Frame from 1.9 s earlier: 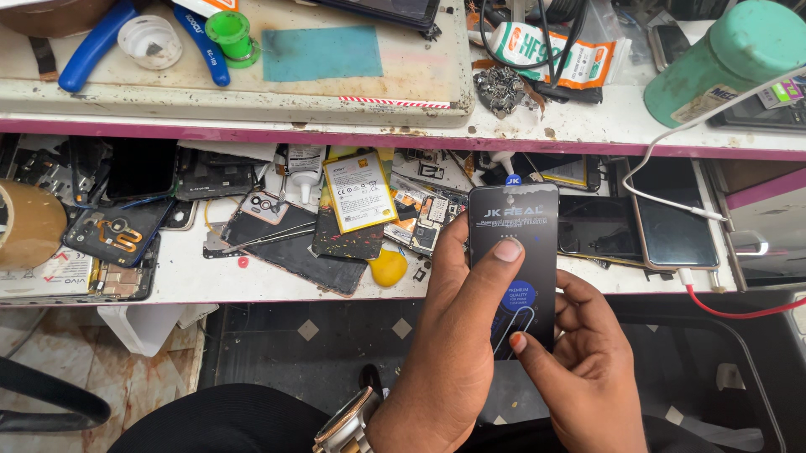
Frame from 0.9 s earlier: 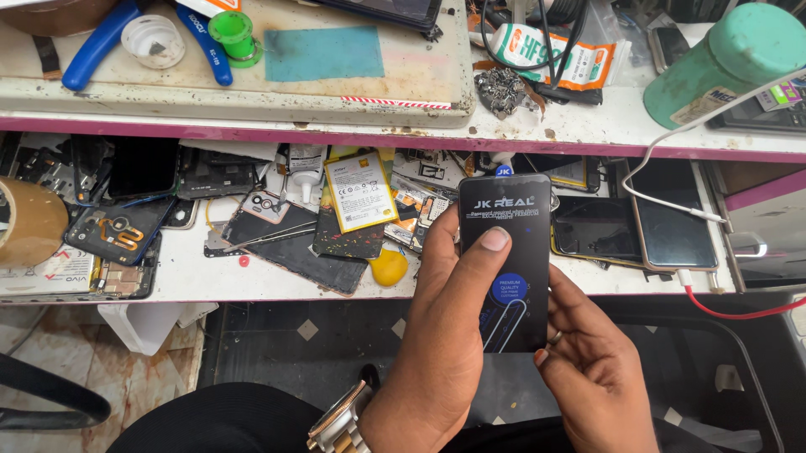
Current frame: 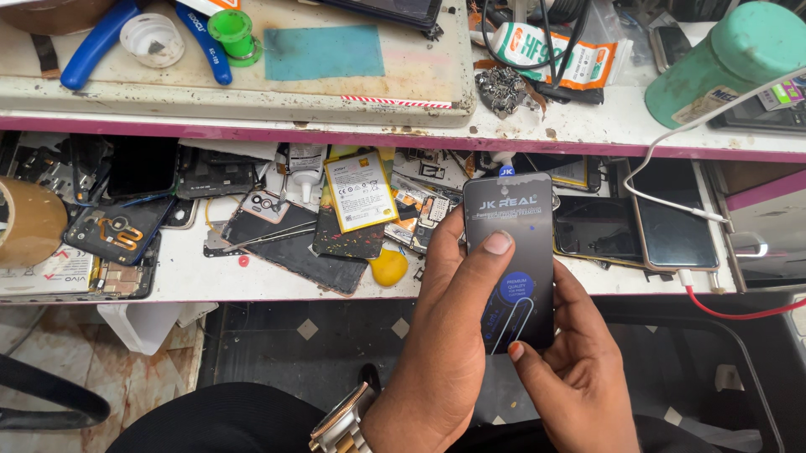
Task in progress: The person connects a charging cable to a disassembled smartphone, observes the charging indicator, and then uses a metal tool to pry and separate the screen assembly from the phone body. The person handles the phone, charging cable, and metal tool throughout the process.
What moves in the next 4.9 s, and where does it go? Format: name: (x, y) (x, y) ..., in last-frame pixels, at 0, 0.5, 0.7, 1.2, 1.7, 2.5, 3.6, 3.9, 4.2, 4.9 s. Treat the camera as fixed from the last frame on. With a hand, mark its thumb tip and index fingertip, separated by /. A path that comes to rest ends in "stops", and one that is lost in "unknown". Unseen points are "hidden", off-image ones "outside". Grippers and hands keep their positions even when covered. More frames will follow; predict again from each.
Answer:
smartphone body: (510, 260) (517, 261) (516, 261) (525, 268) (532, 268) (524, 245) (519, 247) (511, 235) (519, 231) (547, 231)
white charging cable: (669, 135) (669, 135) (669, 135) (669, 135) (767, 84) outside outside outside outside outside
left hand: (493, 239)/(495, 203) (506, 246)/(522, 218) (510, 245)/(515, 214) (510, 253)/(521, 217) (512, 262)/(525, 219) (505, 285)/(492, 199) (535, 304)/(508, 212) (540, 309)/(489, 199) (547, 320)/(480, 191) (575, 329)/(510, 183)
right hand: (515, 350)/(547, 261) (518, 349)/(554, 265) (515, 343)/(548, 263) (665, 257)/(691, 217) (670, 251)/(666, 237) (659, 372)/(678, 363) (594, 380)/(634, 405) (584, 375)/(633, 392) (590, 372)/(631, 393) (595, 345)/(618, 301)

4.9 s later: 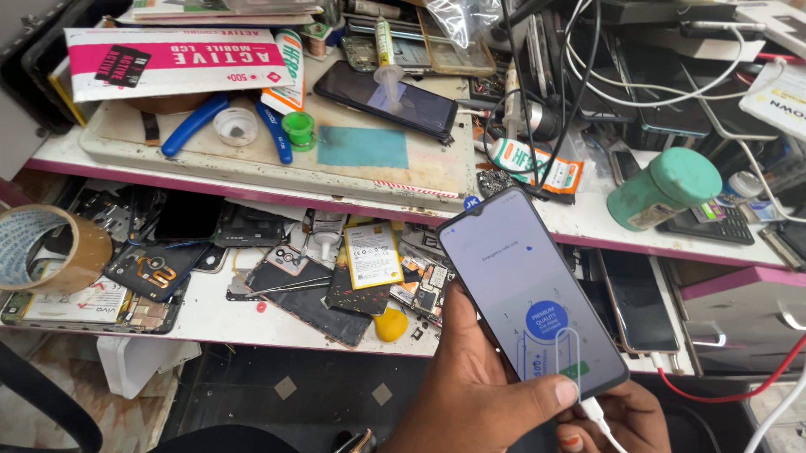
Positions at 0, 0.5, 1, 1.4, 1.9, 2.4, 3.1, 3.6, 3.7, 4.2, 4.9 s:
smartphone body: (533, 298) (537, 300) (529, 293) (528, 294) (530, 297) (486, 262) (526, 297) (526, 298) (518, 292) (496, 286) (527, 322)
white charging cable: (777, 413) (786, 391) (797, 363) (798, 357) (802, 353) (728, 293) (747, 287) (752, 287) (753, 288) (751, 275) (762, 206)
left hand: (556, 384)/(503, 256) (561, 385)/(502, 254) (546, 374)/(495, 254) (544, 372)/(493, 255) (548, 374)/(494, 255) (511, 344)/(450, 230) (540, 382)/(482, 266) (546, 378)/(479, 265) (540, 367)/(479, 258) (523, 344)/(479, 247) (483, 310)/(518, 292)
right hand: (574, 416)/(595, 374) (566, 410)/(590, 366) (624, 409)/(577, 405) (617, 426)/(620, 416) (623, 403)/(584, 395) (581, 397)/(549, 408) (589, 403)/(588, 382) (587, 405)/(574, 372) (593, 405)/(593, 381) (650, 383)/(681, 359) (503, 442)/(532, 354)

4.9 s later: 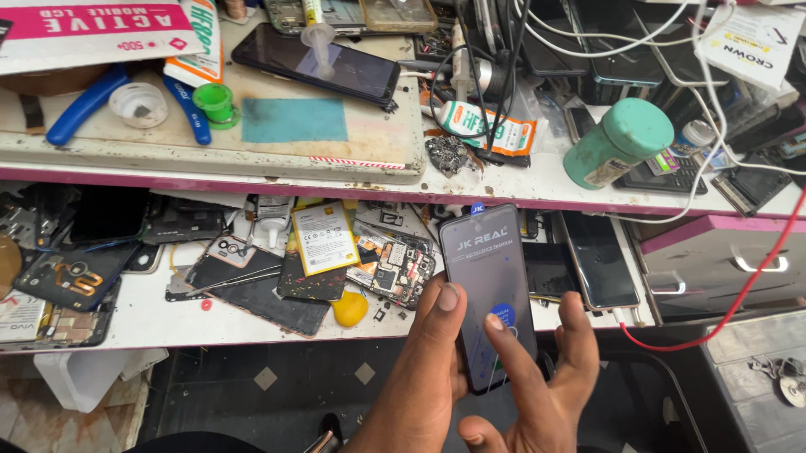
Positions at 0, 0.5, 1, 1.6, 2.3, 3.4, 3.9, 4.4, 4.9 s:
smartphone body: (489, 296) (487, 297) (484, 293) (476, 287) (473, 285) (480, 289) (480, 290) (520, 352) (522, 356)
left hand: (440, 289)/(480, 264) (442, 283)/(489, 267) (415, 275)/(470, 254) (413, 273)/(475, 249) (408, 270)/(474, 245) (404, 272)/(475, 259) (409, 277)/(479, 272) (490, 315)/(520, 317) (496, 309)/(519, 317)
right hand: (470, 420)/(498, 326) (486, 400)/(517, 307) (493, 403)/(516, 314) (509, 396)/(514, 324) (556, 391)/(561, 336) (521, 353)/(570, 318) (519, 353)/(564, 318) (539, 361)/(571, 309) (585, 372)/(593, 317)

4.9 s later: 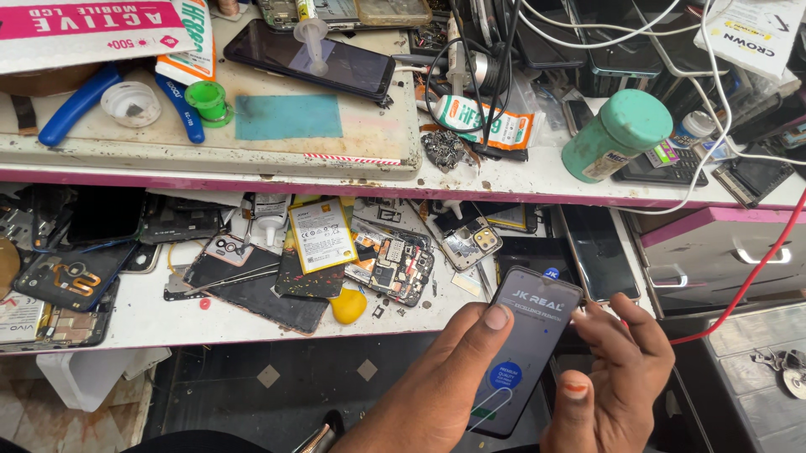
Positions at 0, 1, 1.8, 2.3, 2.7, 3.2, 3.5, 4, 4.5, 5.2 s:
smartphone body: (521, 351) (486, 303) (521, 354) (519, 342) (485, 300) (481, 295) (480, 296) (483, 297) (485, 299) (471, 287)
left hand: (494, 304)/(518, 313) (425, 272)/(437, 253) (489, 305)/(517, 315) (474, 294)/(510, 295) (419, 272)/(451, 245) (407, 267)/(462, 248) (407, 270)/(465, 246) (418, 273)/(482, 257) (428, 268)/(482, 250) (401, 266)/(461, 239)
right hand: (584, 366)/(592, 312) (515, 389)/(567, 303) (538, 370)/(587, 305) (529, 390)/(508, 357) (542, 410)/(504, 395) (521, 413)/(486, 387) (546, 414)/(500, 388) (499, 423)/(493, 334) (506, 398)/(528, 304) (522, 366)/(575, 311)

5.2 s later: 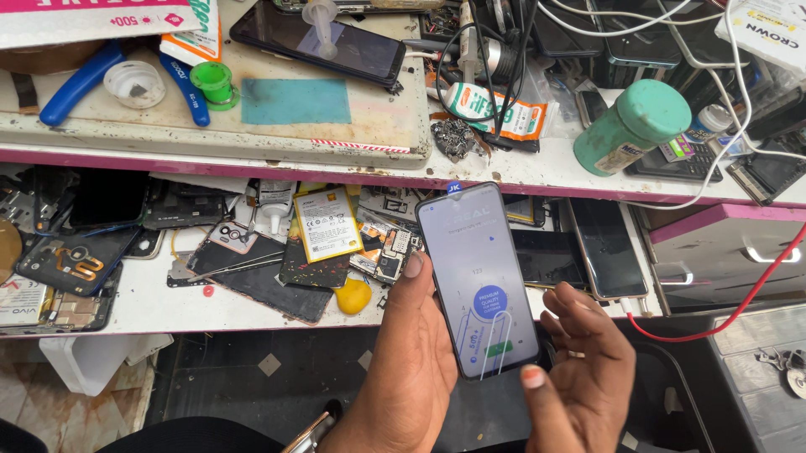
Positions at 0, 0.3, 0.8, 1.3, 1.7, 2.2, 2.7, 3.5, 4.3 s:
smartphone body: (479, 279) (490, 313) (467, 342) (485, 356) (484, 360) (470, 349) (469, 349) (465, 346) (450, 339)
white and yellow battery with green tab: hidden hidden (473, 355) (489, 378) (488, 383) (477, 357) (478, 366) (475, 353) (571, 307)
left hand: (408, 257)/(468, 231) (465, 274)/(493, 257) (444, 278)/(504, 291) (480, 298)/(533, 350) (492, 310)/(528, 351) (465, 289)/(505, 303) (465, 293)/(511, 311) (461, 280)/(503, 306) (418, 262)/(483, 290)
right hand: (526, 360)/(582, 307) (559, 361)/(551, 303) (535, 366)/(533, 321) (523, 358)/(525, 330) (512, 365)/(520, 332) (489, 372)/(521, 334) (483, 368)/(492, 339) (478, 360)/(483, 352) (604, 323)/(598, 323)

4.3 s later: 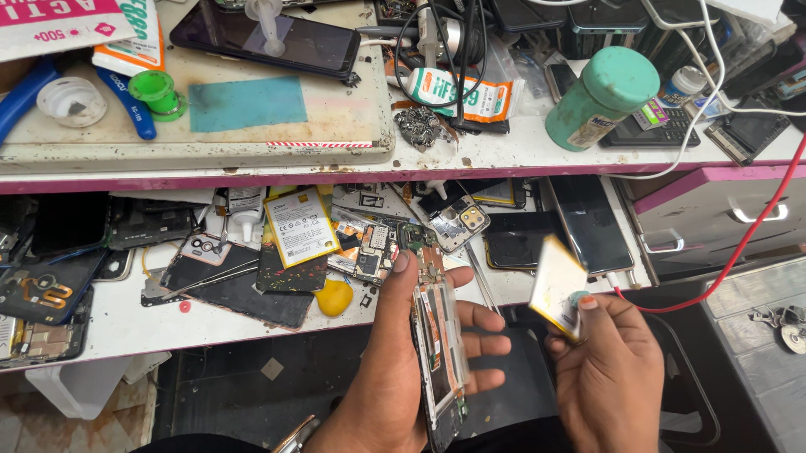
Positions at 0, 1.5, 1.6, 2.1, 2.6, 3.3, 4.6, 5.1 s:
smartphone body: (437, 333) (452, 346) (452, 344) (450, 346) (462, 360) (418, 317) (479, 274) (513, 258)
white and yellow battery with green tab: (559, 288) (519, 231) stops
left hand: (395, 259)/(468, 279) (445, 288)/(486, 305) (442, 288)/(483, 298) (441, 287)/(480, 293) (469, 308)/(498, 328) (378, 254)/(410, 243) (390, 268)/(446, 250) (394, 263)/(445, 214)
right hand: (594, 300)/(588, 300) (468, 340)/(471, 322) (465, 341)/(469, 321) (465, 339)/(466, 311) (483, 344)/(489, 335) (495, 407)/(505, 298) (558, 334)/(521, 287) (598, 315)/(550, 271)

